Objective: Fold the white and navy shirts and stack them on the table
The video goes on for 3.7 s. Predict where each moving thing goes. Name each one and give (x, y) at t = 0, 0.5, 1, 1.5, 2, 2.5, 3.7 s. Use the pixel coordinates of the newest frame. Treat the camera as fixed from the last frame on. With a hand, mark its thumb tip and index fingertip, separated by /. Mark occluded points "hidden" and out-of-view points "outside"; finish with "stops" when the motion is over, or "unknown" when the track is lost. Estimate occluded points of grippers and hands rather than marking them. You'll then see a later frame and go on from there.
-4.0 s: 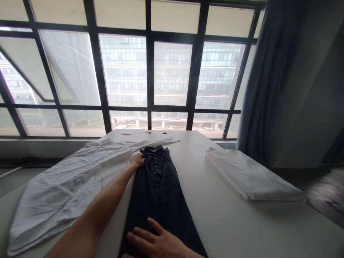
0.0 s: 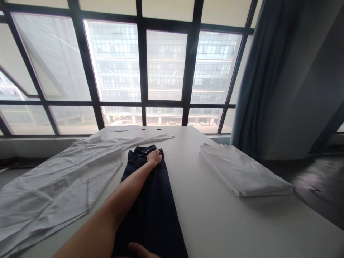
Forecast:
navy shirt: (148, 195) (146, 207) (146, 207) (146, 207) (143, 221) (142, 209) (138, 212)
left hand: (161, 155)/(160, 154) (173, 167)/(169, 163) (165, 159)/(167, 155) (111, 207)/(125, 197) outside unknown

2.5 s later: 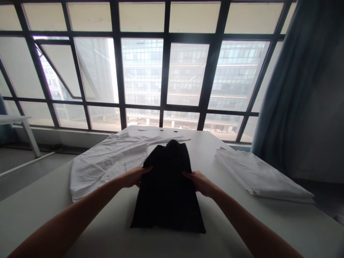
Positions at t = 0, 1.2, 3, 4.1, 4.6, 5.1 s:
navy shirt: (168, 188) (166, 188) (165, 193) (207, 182) (230, 163) hidden
right hand: (181, 172)/(181, 178) (167, 206)/(172, 187) (179, 180)/(185, 184) (214, 160)/(215, 159) (228, 134)/(228, 131) unknown

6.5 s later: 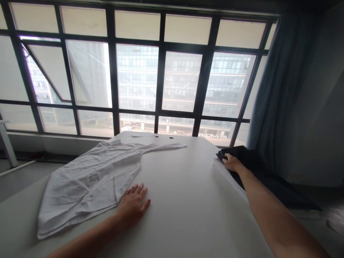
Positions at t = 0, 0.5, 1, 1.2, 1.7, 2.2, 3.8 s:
navy shirt: (258, 174) (261, 183) stops
white button-up shirt: (94, 179) (94, 179) (94, 179) (92, 177) (93, 179) (103, 191) (149, 243)
left hand: (148, 199)/(148, 189) (149, 199)/(148, 189) (134, 187)/(133, 181) (127, 183)/(126, 185) (130, 179)/(125, 178) (158, 220)/(149, 223) (140, 213)/(149, 195)
right hand: (221, 156)/(222, 155) (216, 171)/(218, 162) (198, 191)/(193, 187) (196, 190)/(193, 188) (196, 190)/(193, 186) (190, 190)/(186, 182) (182, 206)/(178, 192)

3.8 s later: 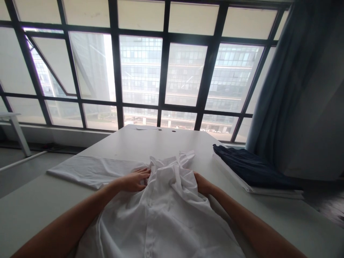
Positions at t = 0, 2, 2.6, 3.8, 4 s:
white button-up shirt: (159, 208) (169, 182) (172, 183) (173, 192) (173, 192)
left hand: (149, 190)/(156, 177) (152, 173)/(153, 166) (150, 187)/(152, 183) (133, 182)/(134, 191) (150, 184)/(149, 181)
right hand: (184, 185)/(180, 175) (185, 172)/(186, 167) (192, 180)/(190, 172) (192, 181)/(190, 173) (194, 185)/(192, 176)

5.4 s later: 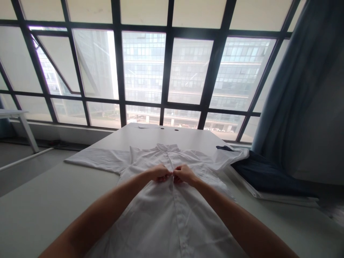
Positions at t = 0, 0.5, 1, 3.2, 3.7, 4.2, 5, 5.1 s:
right hand: (172, 174)/(173, 176) (173, 175)/(172, 176) (171, 176)/(171, 178) (170, 171)/(174, 173) (171, 167)/(174, 169) (175, 165)/(174, 166) stops

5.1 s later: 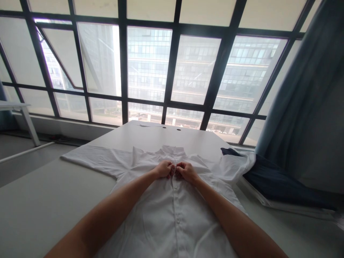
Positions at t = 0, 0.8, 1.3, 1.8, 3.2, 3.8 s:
left hand: (176, 166)/(173, 171) (174, 165)/(175, 170) (170, 170)/(170, 163) (164, 156)/(165, 153) (170, 158)/(169, 156) (167, 155)/(165, 154)
right hand: (177, 168)/(176, 169) (176, 166)/(176, 171) (178, 169)/(178, 166) (179, 158)/(179, 158) (183, 160)/(183, 157) (183, 160)/(185, 163)

